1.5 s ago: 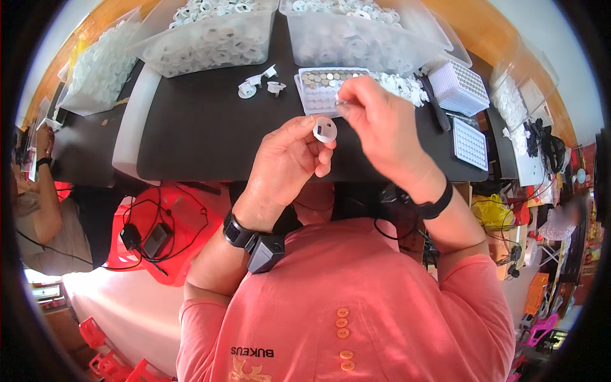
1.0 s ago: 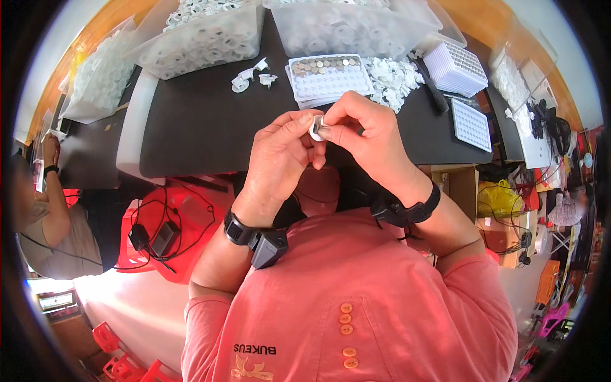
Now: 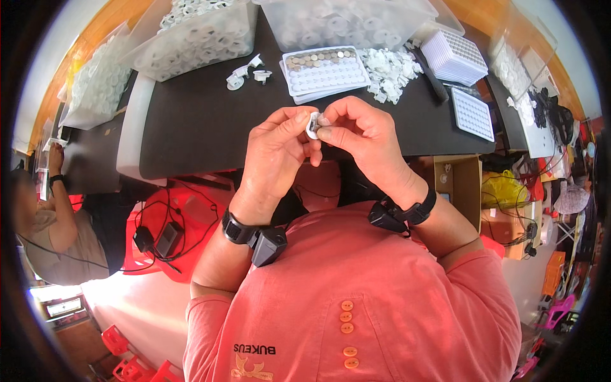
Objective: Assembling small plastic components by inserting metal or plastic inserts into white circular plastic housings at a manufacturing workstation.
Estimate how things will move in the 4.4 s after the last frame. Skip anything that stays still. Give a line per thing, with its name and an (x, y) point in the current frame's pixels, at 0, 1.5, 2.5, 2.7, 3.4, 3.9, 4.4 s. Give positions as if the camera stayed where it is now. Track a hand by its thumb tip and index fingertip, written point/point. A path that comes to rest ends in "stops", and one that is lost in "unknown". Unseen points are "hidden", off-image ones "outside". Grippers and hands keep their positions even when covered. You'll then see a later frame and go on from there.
right hand: (324, 129)/(326, 129) (332, 133)/(333, 127) (324, 139)/(326, 136) (323, 144)/(326, 139) (324, 129)/(331, 130) (324, 127)/(330, 127) (342, 66)/(344, 60)

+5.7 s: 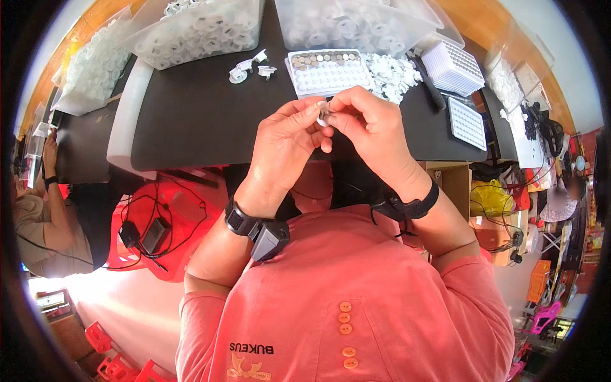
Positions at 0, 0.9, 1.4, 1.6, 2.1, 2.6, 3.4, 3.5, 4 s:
white round plastic housing: (323, 114) (325, 116) (324, 116) (321, 114) (319, 111) (330, 116) (333, 121) (332, 120) (330, 125)
left hand: (311, 103)/(324, 102) (314, 106)/(325, 105) (313, 108)/(324, 105) (313, 106)/(323, 104) (309, 106)/(321, 101) (326, 121)/(332, 103) (335, 129)/(336, 109) (331, 128)/(334, 108) (326, 127)/(331, 108)
right hand: (336, 116)/(337, 107) (335, 118)/(339, 117) (332, 117)/(335, 113) (329, 114)/(333, 112) (331, 110)/(332, 111) (340, 121)/(345, 120) (339, 131)/(344, 127) (342, 136)/(346, 129) (399, 120)/(394, 114)

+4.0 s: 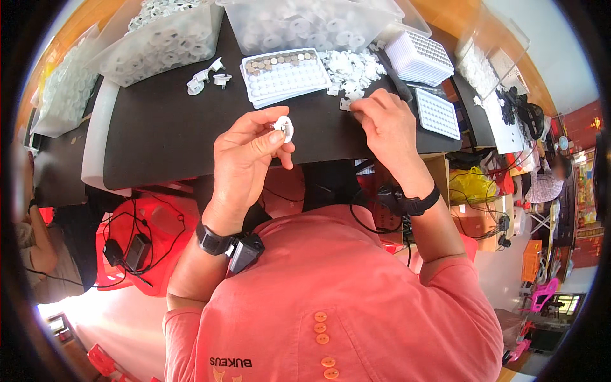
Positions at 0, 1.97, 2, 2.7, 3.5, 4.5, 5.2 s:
white round plastic housing: (284, 129) (270, 124) (270, 125) (270, 102) hidden hidden hidden
white round plastic housing: (195, 87) (195, 87) (195, 87) (195, 87) (198, 95) (259, 118) (284, 117)
small white plastic cover: (346, 104) (273, 122) (273, 122) hidden hidden hidden hidden
left hand: (278, 132)/(284, 111) (256, 119)/(275, 110) (256, 120)/(275, 110) (256, 116)/(276, 107) (203, 102)/(191, 86) (237, 110)/(256, 102) (268, 114)/(282, 106)
right hand: (361, 116)/(355, 111) (278, 120)/(288, 123) (279, 121)/(289, 123) (281, 98)/(284, 90) (290, 141)/(292, 135) (266, 134)/(266, 101) (316, 54)/(314, 50)

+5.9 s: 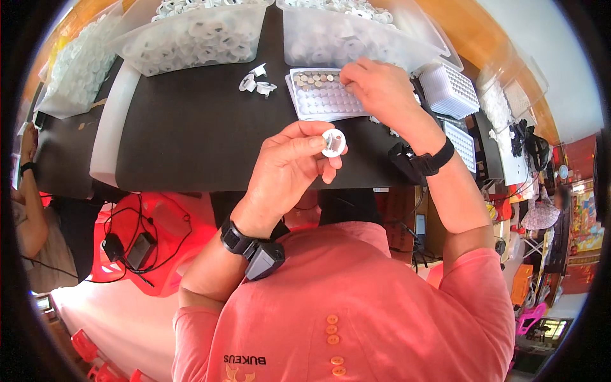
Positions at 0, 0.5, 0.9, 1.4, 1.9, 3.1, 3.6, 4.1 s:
white round plastic housing: (332, 143) (322, 130) (320, 127) (321, 127) (319, 126) (324, 134) (328, 132) (335, 141)
silver button battery: hidden hidden (292, 185) (291, 185) (289, 183) (326, 132) (329, 132) hidden
left hand: (319, 136)/(332, 130) (302, 123)/(316, 114) (302, 121)/(314, 109) (301, 123)/(314, 110) (298, 117)/(314, 115) (311, 124)/(322, 117) (314, 125)/(324, 116) (324, 132)/(331, 126)
right hand: (352, 83)/(349, 80) (323, 174)/(325, 171) (299, 187)/(303, 182) (297, 189)/(300, 180) (295, 190)/(301, 181) (331, 136)/(335, 131) (336, 131)/(337, 128) (336, 133)/(342, 130)

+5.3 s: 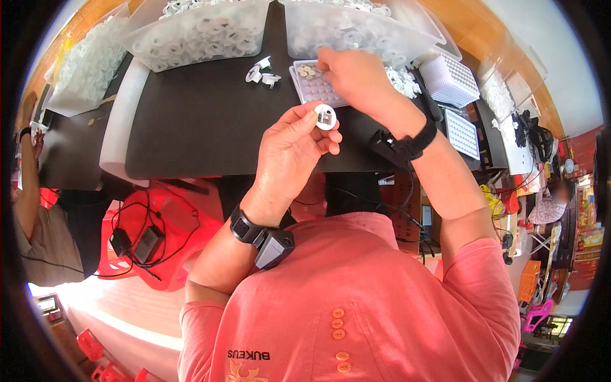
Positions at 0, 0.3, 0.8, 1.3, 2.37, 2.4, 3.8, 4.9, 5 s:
white round plastic housing: (325, 117) (325, 114) (325, 117) (324, 115) (327, 117) (327, 118) (327, 126) (333, 131) (334, 131)
silver button battery: hidden (331, 100) (329, 119) (327, 115) hidden hidden hidden hidden hidden
left hand: (306, 112)/(322, 106) (310, 108)/(327, 104) (314, 110)/(328, 105) (314, 108)/(326, 106) (319, 115)/(330, 104) (320, 116)/(331, 105) (320, 125)/(328, 108) (326, 132)/(337, 113) (327, 133)/(337, 113)
right hand: (329, 71)/(327, 67) (338, 104)/(341, 92) (335, 118)/(339, 121) (332, 112)/(336, 110) (337, 116)/(340, 115) (338, 118)/(340, 115) (387, 112)/(388, 107) (401, 122)/(399, 120) (407, 122)/(405, 121)

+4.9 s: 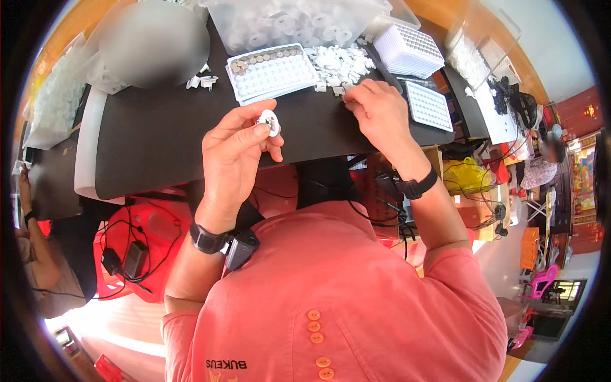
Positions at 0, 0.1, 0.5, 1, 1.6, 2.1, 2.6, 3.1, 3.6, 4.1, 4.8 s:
white round plastic housing: (269, 123) (270, 123) (269, 124) (267, 123) (259, 114) (259, 114) (257, 115) (260, 117) (262, 121) (262, 122) (261, 116)
small white plastic cover: (347, 99) (357, 100) (360, 106) (360, 104) (254, 102) (263, 106) (257, 111) (260, 114) stops
left hand: (260, 126)/(272, 103) (260, 126)/(273, 103) (259, 127)/(271, 103) (256, 125)/(268, 102) (242, 114)/(262, 98) (242, 114)/(259, 95) (239, 111)/(261, 95) (243, 111)/(265, 98) (245, 119)/(265, 102) (247, 116)/(269, 103) (244, 114)/(260, 101)
right hand: (355, 102)/(352, 100) (362, 101)/(360, 100) (371, 108)/(370, 105) (369, 107)/(363, 101) (269, 99)/(262, 92) (270, 102)/(270, 102) (263, 110)/(266, 113) (264, 115)/(273, 117) (266, 115)/(273, 104) (264, 117)/(267, 98) (269, 118)/(276, 113)

